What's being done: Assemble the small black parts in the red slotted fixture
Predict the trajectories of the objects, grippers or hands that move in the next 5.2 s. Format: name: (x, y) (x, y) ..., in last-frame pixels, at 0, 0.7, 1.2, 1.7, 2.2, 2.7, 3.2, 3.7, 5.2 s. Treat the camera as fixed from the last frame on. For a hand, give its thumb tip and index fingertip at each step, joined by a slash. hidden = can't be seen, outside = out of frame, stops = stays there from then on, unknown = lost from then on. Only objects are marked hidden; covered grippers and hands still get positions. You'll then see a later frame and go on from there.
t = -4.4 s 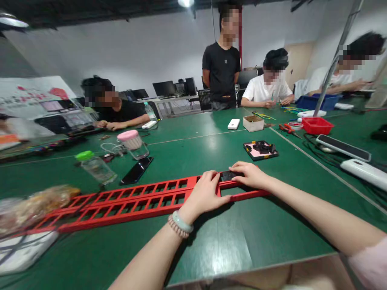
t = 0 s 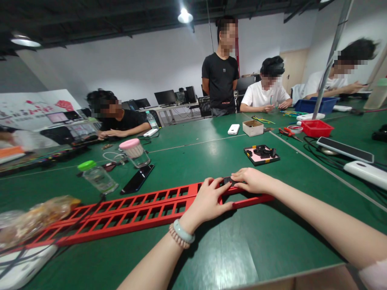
right hand: (235, 186)/(229, 183) (235, 185)/(228, 180) (258, 158)/(257, 157) (263, 158)/(263, 155) (262, 160)/(259, 157) stops

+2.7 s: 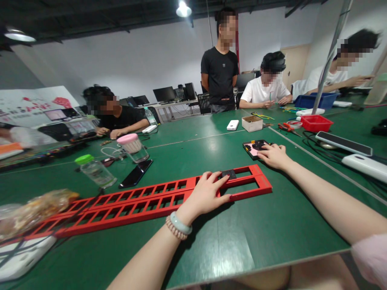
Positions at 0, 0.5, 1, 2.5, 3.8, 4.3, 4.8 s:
small black plastic part: hidden hidden hidden hidden (252, 151) (248, 157) (244, 162)
right hand: (258, 155)/(257, 155) (258, 154)/(258, 156) (258, 154)/(257, 156) (260, 152)/(258, 154) (254, 159)/(251, 156) (249, 164)/(245, 158) (245, 167)/(238, 162)

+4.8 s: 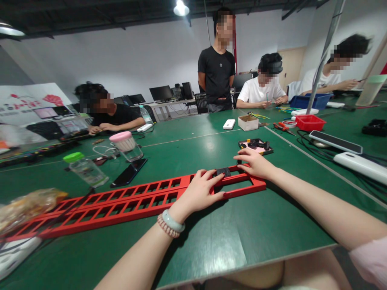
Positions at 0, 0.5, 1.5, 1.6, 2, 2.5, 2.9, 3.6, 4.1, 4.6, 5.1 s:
small black plastic part: (238, 161) (235, 164) (232, 170) stops
right hand: (239, 166)/(232, 160) (236, 169)/(229, 162) (235, 172)/(228, 167) (234, 173)/(228, 168) (235, 174)/(228, 170) (234, 175)/(228, 171) (234, 175)/(227, 172) (235, 175)/(231, 170) stops

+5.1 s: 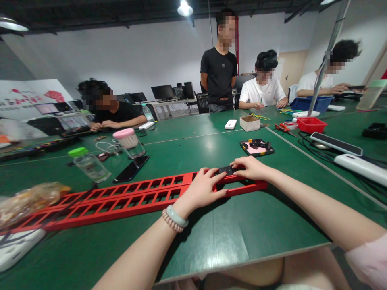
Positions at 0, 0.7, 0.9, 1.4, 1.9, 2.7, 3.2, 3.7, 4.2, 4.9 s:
right hand: (237, 174)/(233, 171) (237, 174)/(233, 171) (237, 174)/(233, 171) (237, 174)/(233, 172) (237, 174)/(233, 172) (237, 174)/(232, 172) (236, 174)/(232, 172) (237, 173)/(233, 173) (236, 174)/(230, 171) (236, 173)/(228, 164)

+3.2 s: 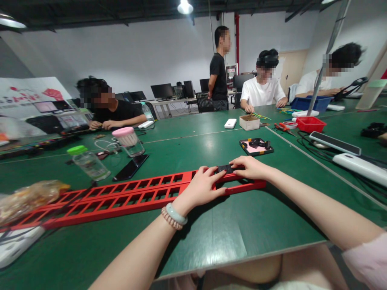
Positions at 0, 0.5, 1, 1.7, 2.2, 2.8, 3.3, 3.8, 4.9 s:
right hand: (236, 172)/(231, 171) (236, 172)/(232, 172) (235, 172)/(229, 170) (235, 172)/(227, 162) (247, 158)/(242, 151) (266, 146)/(267, 138) stops

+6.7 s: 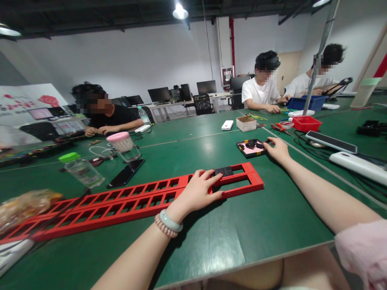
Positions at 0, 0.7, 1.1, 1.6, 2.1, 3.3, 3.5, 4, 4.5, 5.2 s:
small black plastic part: (267, 143) (265, 142) (259, 145) (235, 161) (236, 167) (234, 168) stops
right hand: (265, 143)/(267, 138) (262, 144)/(264, 137) (254, 148)/(255, 141) (236, 168)/(231, 159) (235, 172)/(229, 164) stops

